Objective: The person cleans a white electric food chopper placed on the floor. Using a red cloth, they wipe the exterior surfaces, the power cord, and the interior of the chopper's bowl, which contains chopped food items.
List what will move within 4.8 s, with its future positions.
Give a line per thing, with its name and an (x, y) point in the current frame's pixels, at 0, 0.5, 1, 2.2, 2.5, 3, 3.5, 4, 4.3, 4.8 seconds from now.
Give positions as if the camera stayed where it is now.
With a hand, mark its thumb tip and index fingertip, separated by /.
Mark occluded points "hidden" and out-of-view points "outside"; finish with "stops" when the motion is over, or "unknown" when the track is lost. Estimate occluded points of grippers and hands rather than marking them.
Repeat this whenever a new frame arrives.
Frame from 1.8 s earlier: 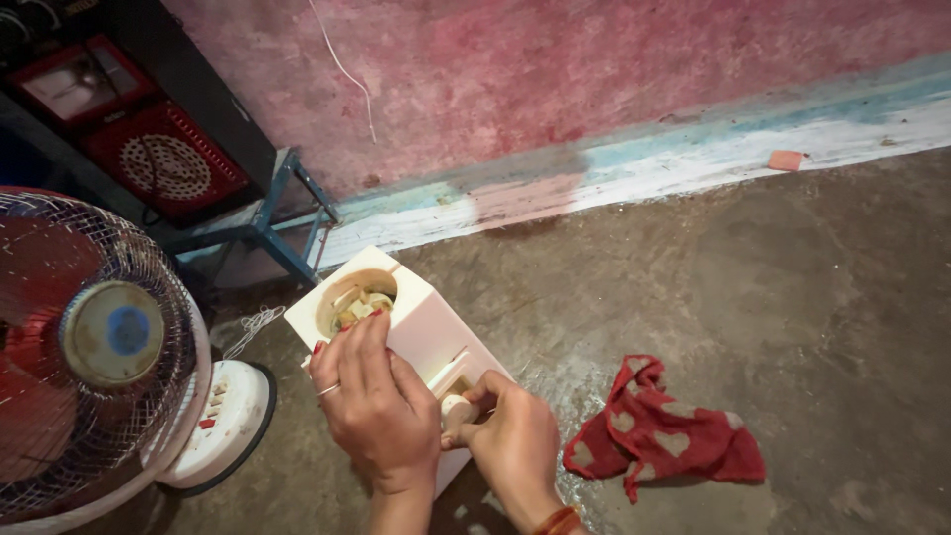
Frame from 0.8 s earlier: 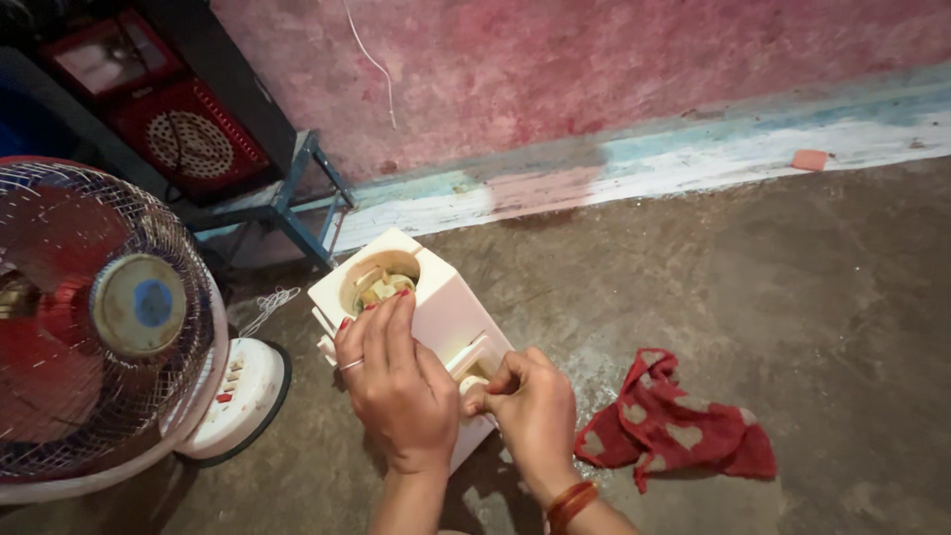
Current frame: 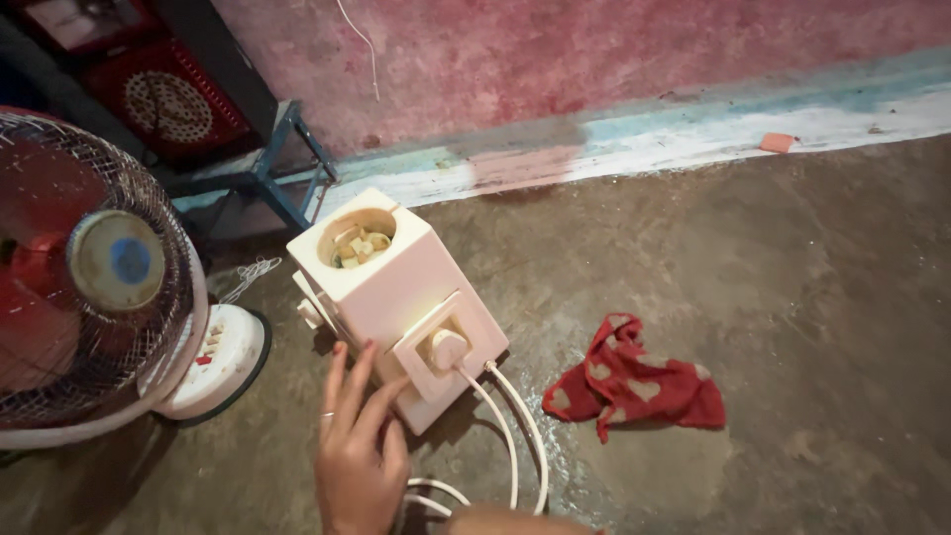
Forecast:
white power cord with plug: (513, 468) (493, 527) (466, 519) (486, 425) (479, 406) (473, 373) (466, 375) (463, 369) (462, 367) (456, 375)
left hand: (385, 418)/(402, 382) (420, 522)/(438, 500) outside/(419, 532) (398, 348)/(405, 349) (398, 340)/(397, 333) (406, 331)/(408, 291) (424, 358)/(408, 322) (438, 399)/(399, 350) (436, 404)/(394, 361) (452, 431)/(405, 390)

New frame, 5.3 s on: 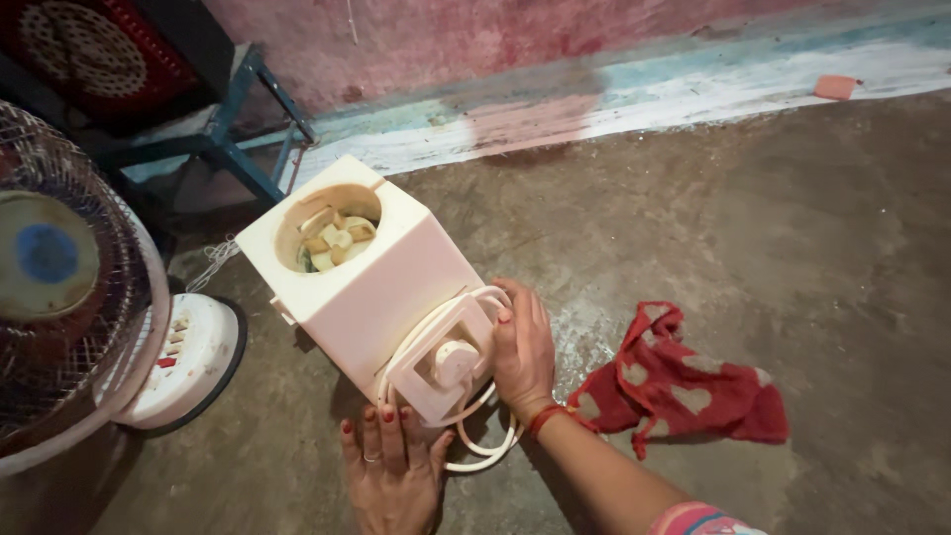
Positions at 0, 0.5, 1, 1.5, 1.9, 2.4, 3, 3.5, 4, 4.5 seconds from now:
white power cord with plug: (456, 389) (477, 449) stops
red cloth with heart pattern: (673, 386) (673, 386) (673, 386) (673, 386) (673, 386) (636, 369) (633, 335) (645, 343) (641, 355) (699, 344)
left hand: (449, 436)/(405, 406) (473, 463)/(419, 422) (493, 492)/(462, 430) (495, 494)/(455, 425) (590, 482)/(574, 407) (653, 436)/(641, 380) (636, 328)/(641, 304) (656, 255)/(667, 238) (717, 252)/(713, 258) (651, 235)/(670, 232)
right hand: (503, 311)/(500, 282) (518, 322)/(532, 279) (543, 378)/(568, 321) (521, 397)/(568, 323) (597, 393)/(628, 329) (695, 395)/(707, 347) (758, 309)/(745, 304) (776, 220)/(785, 197) (744, 304)/(761, 249) (761, 242)/(782, 222)

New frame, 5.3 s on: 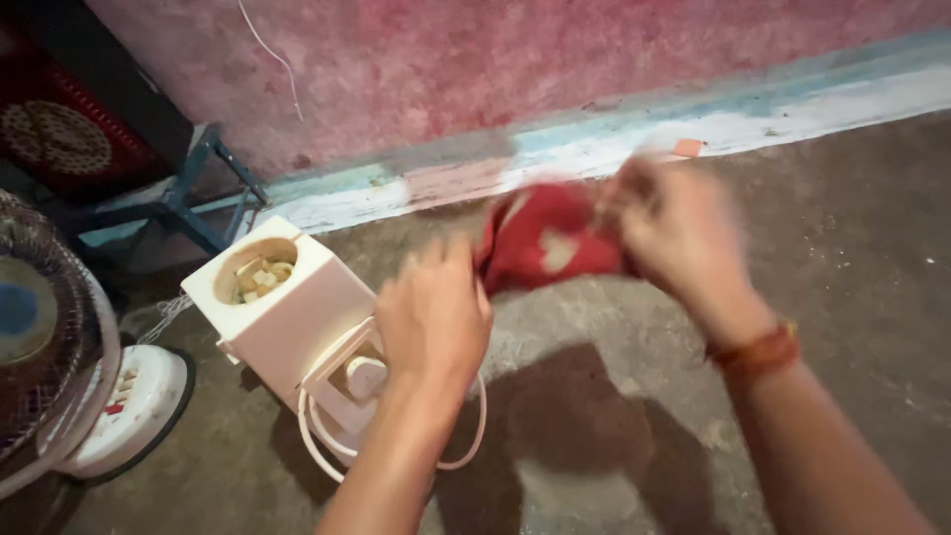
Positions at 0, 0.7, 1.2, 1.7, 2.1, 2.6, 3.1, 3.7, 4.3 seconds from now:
red cloth with heart pattern: (553, 238) (525, 210) (505, 304) (352, 283) (254, 287) (267, 278) (244, 258) (293, 263) (273, 289)
left hand: (466, 250)/(457, 231) (483, 210)/(496, 210) (417, 225)/(429, 180) (281, 273)/(276, 253) (144, 241)/(182, 259) (146, 234)/(190, 260) (158, 244)/(195, 266) (138, 256)/(142, 273) (112, 271)/(113, 281)
right hand: (627, 194)/(641, 192) (586, 206)/(609, 163) (544, 250)/(530, 214) (360, 242)/(374, 164) (231, 288)/(238, 248) (226, 250)/(209, 223) (271, 278)/(290, 223) (187, 292)/(188, 260) (194, 325)/(147, 273)

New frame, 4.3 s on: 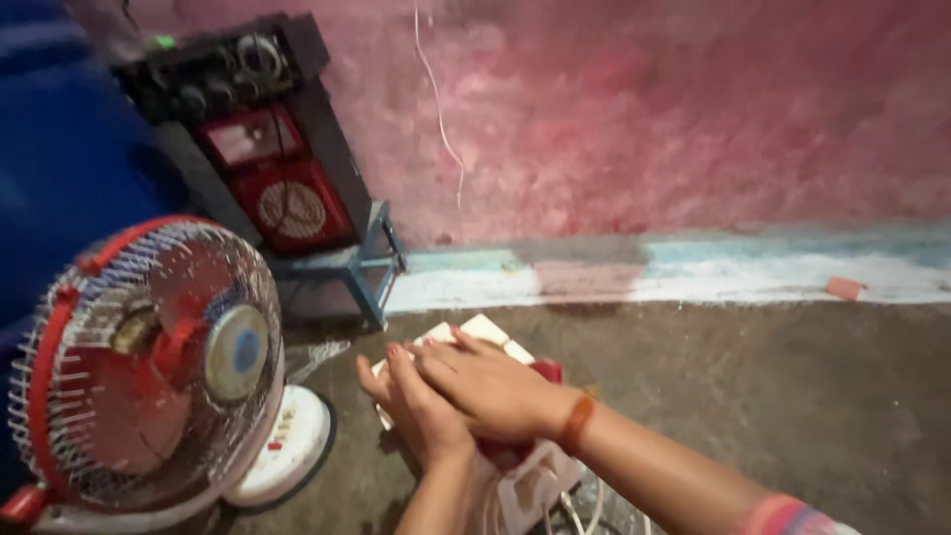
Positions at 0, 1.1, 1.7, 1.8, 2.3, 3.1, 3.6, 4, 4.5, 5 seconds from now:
white electric food chopper: (478, 438) (479, 442) (482, 445) (479, 438) (471, 424) (461, 474) (459, 478) (463, 475) (458, 475) (463, 481)
red cloth with heart pattern: (528, 401) (464, 424) (458, 376) (462, 381) (524, 437) (542, 414) (543, 435) (557, 454) (532, 463) (541, 371)
left hand: (390, 357)/(364, 357) (377, 353)/(389, 346) (385, 355)/(386, 351) (387, 354)/(389, 351) (391, 349)/(407, 348) (384, 407)/(415, 412) (377, 364)/(432, 388) stops
right hand: (436, 413)/(407, 361) (426, 399)/(415, 354) (460, 333)/(460, 308) (479, 333)/(479, 311) (526, 386)/(543, 364) (509, 376)/(517, 347) (448, 414)/(436, 398) (475, 449)/(462, 439) (468, 438)/(446, 422) (461, 414)/(450, 413)

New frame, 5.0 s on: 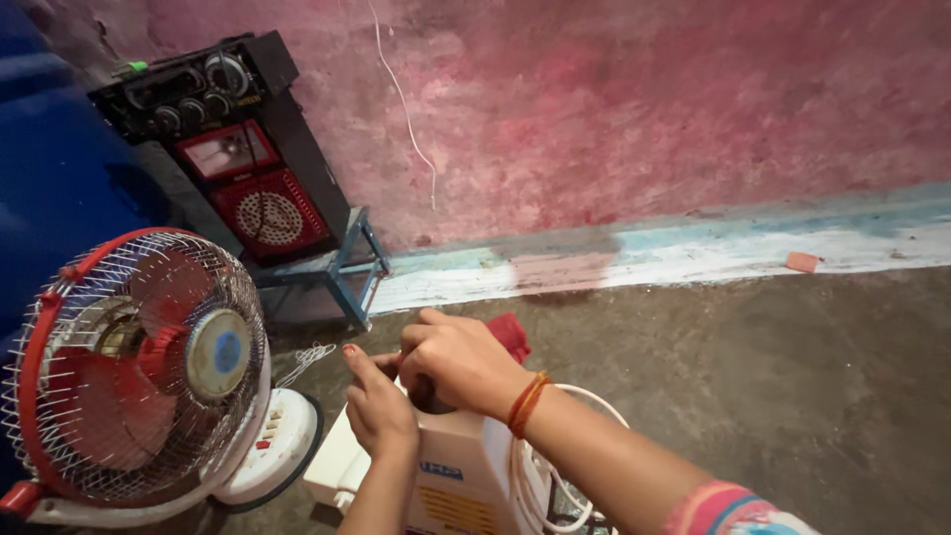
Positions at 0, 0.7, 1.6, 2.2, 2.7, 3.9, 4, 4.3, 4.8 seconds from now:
white electric food chopper: (438, 453) (437, 457) (437, 457) (439, 458) (436, 454) (494, 457) (495, 454) (494, 450) (496, 459)
red cloth with heart pattern: (502, 345) (499, 452) (530, 361) (442, 403) (496, 448) (499, 369) (495, 361) (500, 352) (512, 367)
left hand: (350, 345)/(404, 362) (357, 349)/(410, 366) (353, 350)/(406, 366) (346, 350)/(399, 363) (352, 347)/(404, 363) (444, 358)/(434, 365) (446, 363)/(436, 358) (448, 377)/(441, 357) (447, 393)/(438, 367)
right hand: (428, 386)/(418, 386) (453, 402)/(456, 391) (454, 382)/(449, 373) (412, 369)/(406, 366) (450, 391)/(452, 377) (529, 411)/(479, 358) (526, 396)/(477, 352) (523, 383)/(490, 355) (518, 415)/(514, 362)

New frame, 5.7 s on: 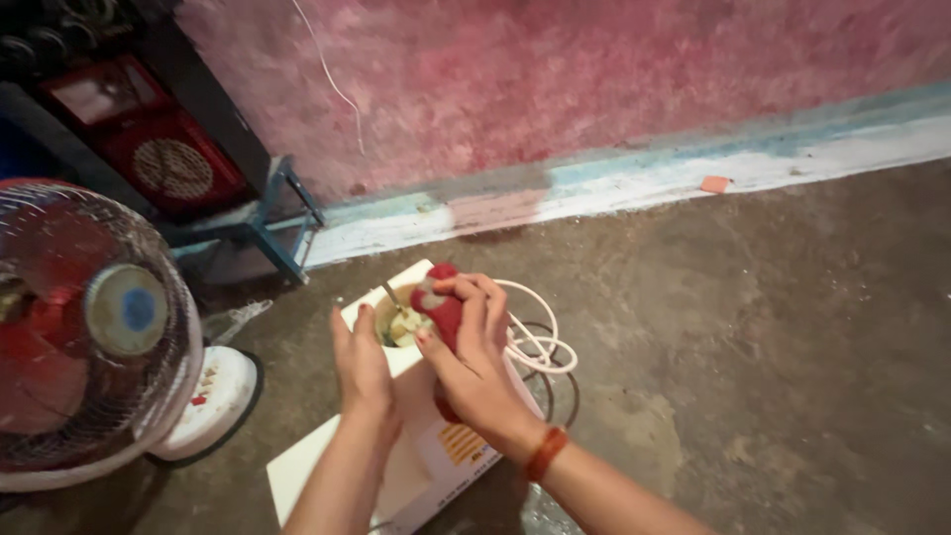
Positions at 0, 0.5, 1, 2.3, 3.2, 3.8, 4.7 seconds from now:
white electric food chopper: (412, 404) (418, 402) (416, 383) (430, 349) (430, 347) (441, 351) (433, 347)
red cloth with heart pattern: (441, 309) (434, 296) (433, 276) (461, 297) (491, 298) (467, 284) (466, 321)
left hand: (365, 309)/(346, 301) (358, 292)/(350, 287) (350, 295)/(338, 290) (355, 294)/(346, 288) stops
right hand: (425, 335)/(444, 285) (417, 326)/(429, 274) (421, 287)/(432, 252) (443, 310)/(459, 308) (478, 302)/(488, 307) (443, 300)/(457, 294) (462, 325)/(472, 323)

